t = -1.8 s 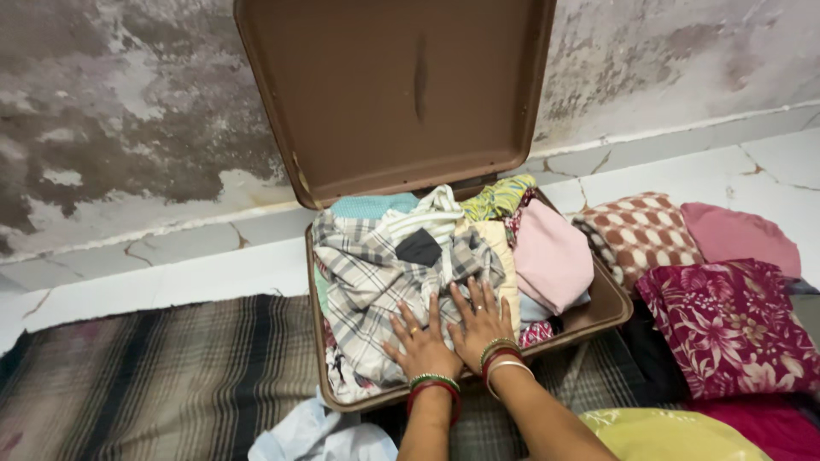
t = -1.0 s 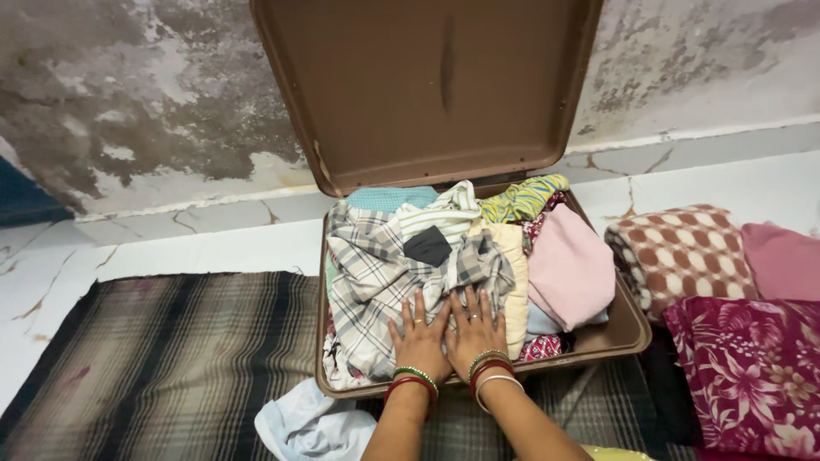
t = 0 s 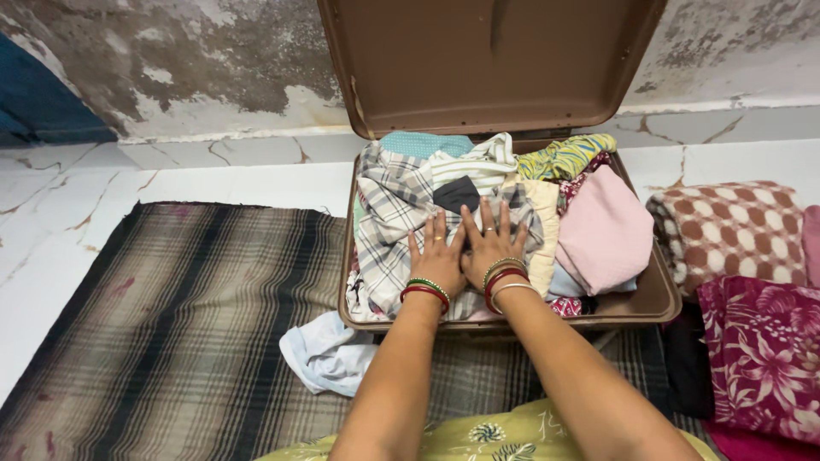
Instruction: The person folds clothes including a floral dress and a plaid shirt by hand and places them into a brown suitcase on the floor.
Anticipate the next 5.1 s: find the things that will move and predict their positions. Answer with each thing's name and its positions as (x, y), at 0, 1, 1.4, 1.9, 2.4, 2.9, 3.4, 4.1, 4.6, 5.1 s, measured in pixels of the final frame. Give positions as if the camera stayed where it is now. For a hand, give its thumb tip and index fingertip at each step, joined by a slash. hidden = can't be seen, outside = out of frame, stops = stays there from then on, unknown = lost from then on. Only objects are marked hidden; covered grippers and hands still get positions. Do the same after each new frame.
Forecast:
grey and white plaid shirt: (418, 233) (440, 247) (428, 245) (425, 232) (448, 201) (457, 193) (456, 222) (485, 211) (517, 281) (503, 271)
left hand: (464, 263)/(463, 219) (441, 255)/(402, 221) (386, 273)/(376, 275) (372, 232)/(366, 231) (417, 195)/(405, 175) (404, 151)/(393, 143) (420, 190)/(448, 159) (399, 158)/(420, 117) (484, 220)/(467, 179) (467, 273)/(426, 252)
right hand: (465, 257)/(464, 206) (514, 246)/(512, 230) (492, 264)/(478, 216) (436, 298)/(431, 237) (474, 178)/(467, 177) (518, 168)/(510, 161) (477, 194)/(482, 118) (551, 91)/(543, 75) (514, 109)/(501, 106) (499, 250)/(486, 233)

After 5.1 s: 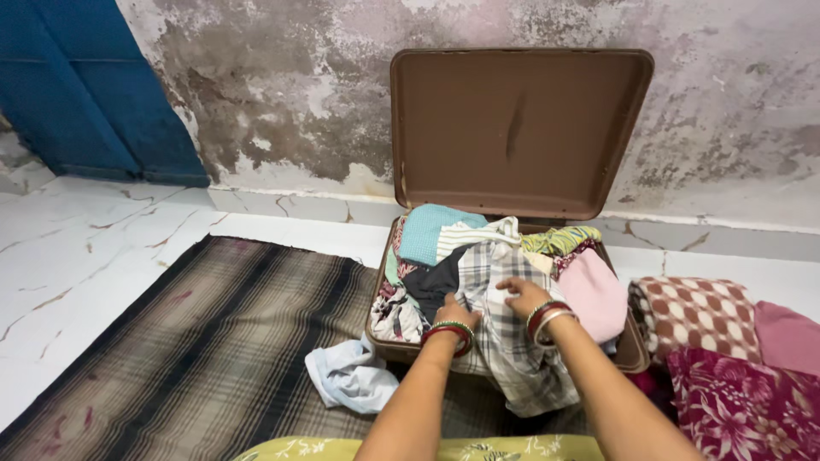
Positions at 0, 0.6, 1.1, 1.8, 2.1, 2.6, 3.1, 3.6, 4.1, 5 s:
grey and white plaid shirt: (510, 327) (516, 323) (518, 304) (516, 302) (515, 271) (512, 203) (508, 210) (504, 243) (514, 189) (480, 198)
left hand: (481, 313)/(449, 295) (474, 269)/(473, 236) (445, 227)/(440, 224) (451, 203)/(458, 207) (472, 185)/(475, 158) (469, 49)/(464, 63) (489, 44)/(469, 50) (517, 59)/(499, 73) (513, 150)/(496, 125) (423, 122)/(416, 114)
right hand: (507, 301)/(498, 287) (527, 268)/(524, 250) (555, 214)/(546, 204) (561, 218)/(542, 201) (586, 194)/(577, 174) (581, 70)/(601, 72) (559, 91)/(577, 70) (522, 95)/(521, 121) (566, 34)/(564, 35) outside

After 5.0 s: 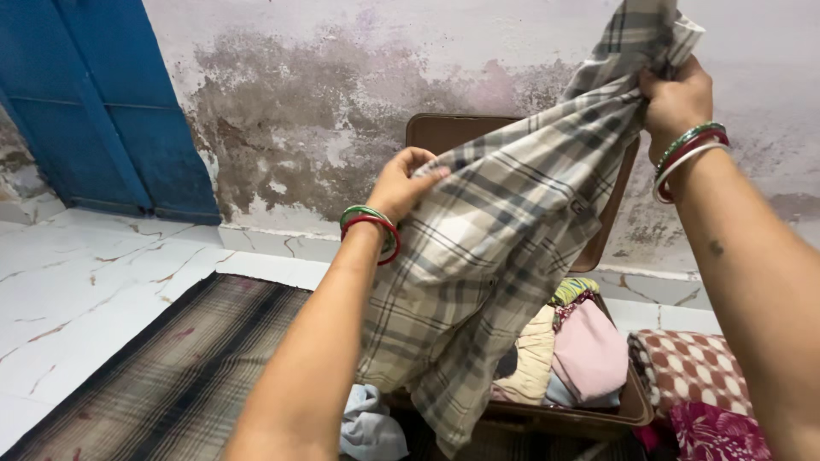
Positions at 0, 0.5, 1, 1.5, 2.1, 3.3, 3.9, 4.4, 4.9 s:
grey and white plaid shirt: (493, 243) (520, 276) (513, 311) (496, 345) (491, 351) (490, 362) stops
left hand: (445, 175)/(438, 168) (507, 236)/(509, 229) (521, 294)/(487, 275) (470, 307)/(473, 314) (473, 329)/(456, 317) (479, 316)/(474, 310) (487, 316)/(483, 312) (486, 311)/(480, 304) (496, 326)/(480, 296)
right hand: (641, 70)/(646, 49) (545, 124)/(542, 109) (534, 201)/(538, 202) (526, 268)/(524, 272) (506, 308)/(502, 306) (494, 320)/(497, 316) (509, 300)/(496, 302) (495, 326)/(502, 292) (507, 316)/(497, 309)

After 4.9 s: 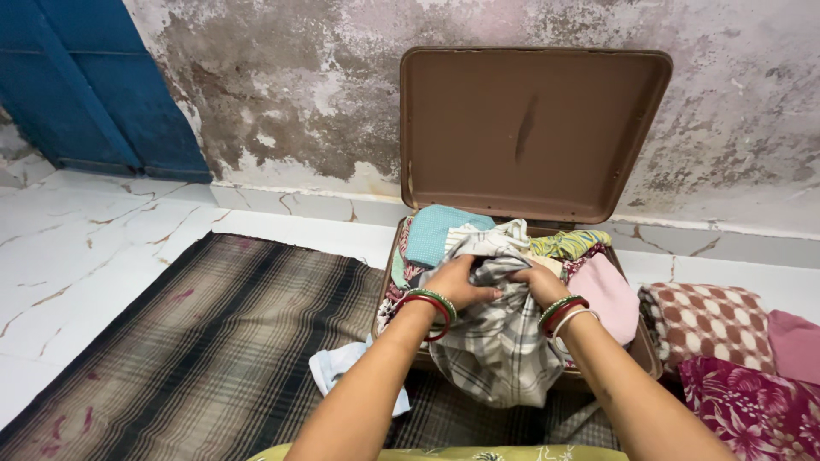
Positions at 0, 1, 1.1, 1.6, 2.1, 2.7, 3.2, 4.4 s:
left hand: (500, 291)/(483, 258) (473, 239)/(478, 246) (476, 237)/(480, 245) (470, 299)/(451, 235) (491, 271)/(488, 229) (504, 263)/(506, 249) (492, 247)/(478, 234) (456, 230)/(454, 233)
right hand: (512, 277)/(501, 269) (495, 275)/(502, 269) (495, 274)/(499, 269) (516, 236)/(510, 240) (530, 215)/(525, 220) (527, 209)/(524, 218) (534, 209)/(531, 222) (511, 243)/(512, 240)

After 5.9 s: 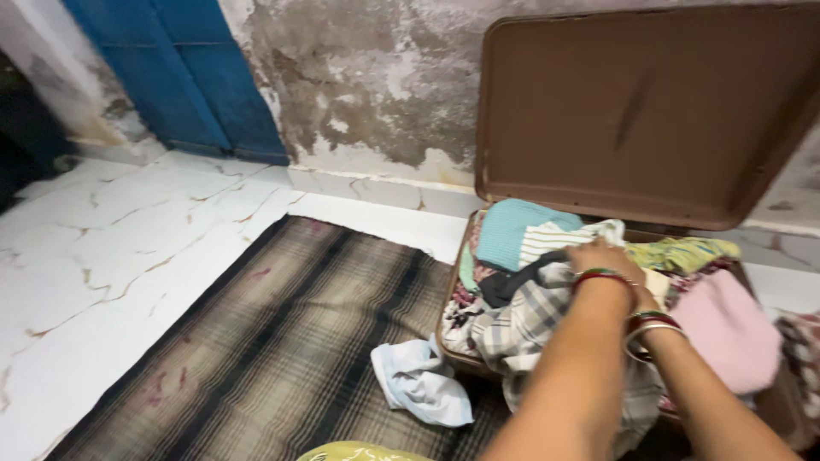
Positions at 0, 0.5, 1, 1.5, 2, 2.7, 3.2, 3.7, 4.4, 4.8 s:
grey and white plaid shirt: (545, 336) (559, 326) (570, 311) (553, 301) (629, 341) (617, 341) (609, 347) (609, 363) (641, 342) (647, 309)
right hand: (613, 283)/(630, 258) (595, 272)/(604, 254) (621, 251)/(627, 238) (701, 227)/(710, 216) (672, 224)/(678, 242) (675, 239)/(688, 255) (678, 244)/(669, 239) (675, 240)/(664, 237) (739, 220)/(746, 223) (704, 213)/(673, 220)

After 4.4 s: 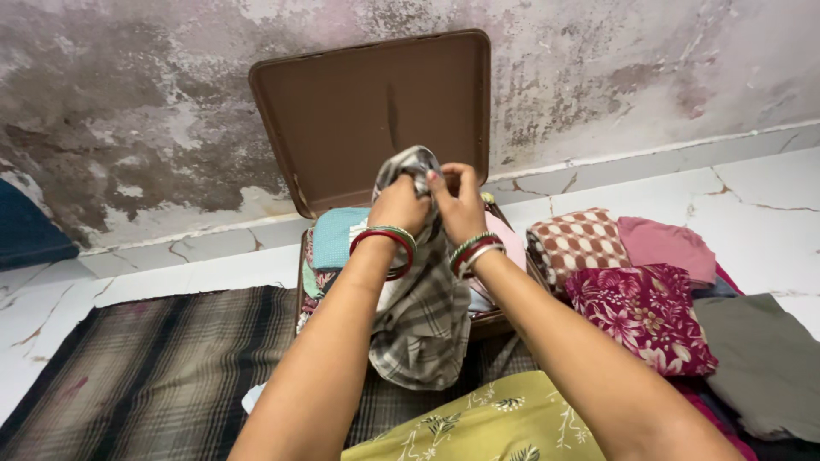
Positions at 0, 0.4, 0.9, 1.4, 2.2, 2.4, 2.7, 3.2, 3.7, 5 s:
grey and white plaid shirt: (420, 282) (419, 258) (420, 295) (416, 301) (409, 304) (403, 306) (400, 313) (401, 307) (395, 303) (376, 291)
left hand: (423, 198)/(410, 189) (410, 189)/(400, 172) (416, 244)/(404, 231) (396, 242)/(392, 232) (384, 248)/(379, 245) (385, 246)/(377, 251) (372, 241)/(363, 242) (358, 266)/(360, 246) (348, 258)/(344, 244) (328, 147)/(323, 151)
right hand: (432, 178)/(443, 178) (423, 180)/(414, 191) (432, 214)/(417, 213) (413, 209)/(397, 218) (419, 212)/(422, 224) (415, 221)/(421, 233) (384, 250)/(384, 241) (388, 235)/(391, 231) (394, 204)/(399, 205) (364, 196)/(371, 182)

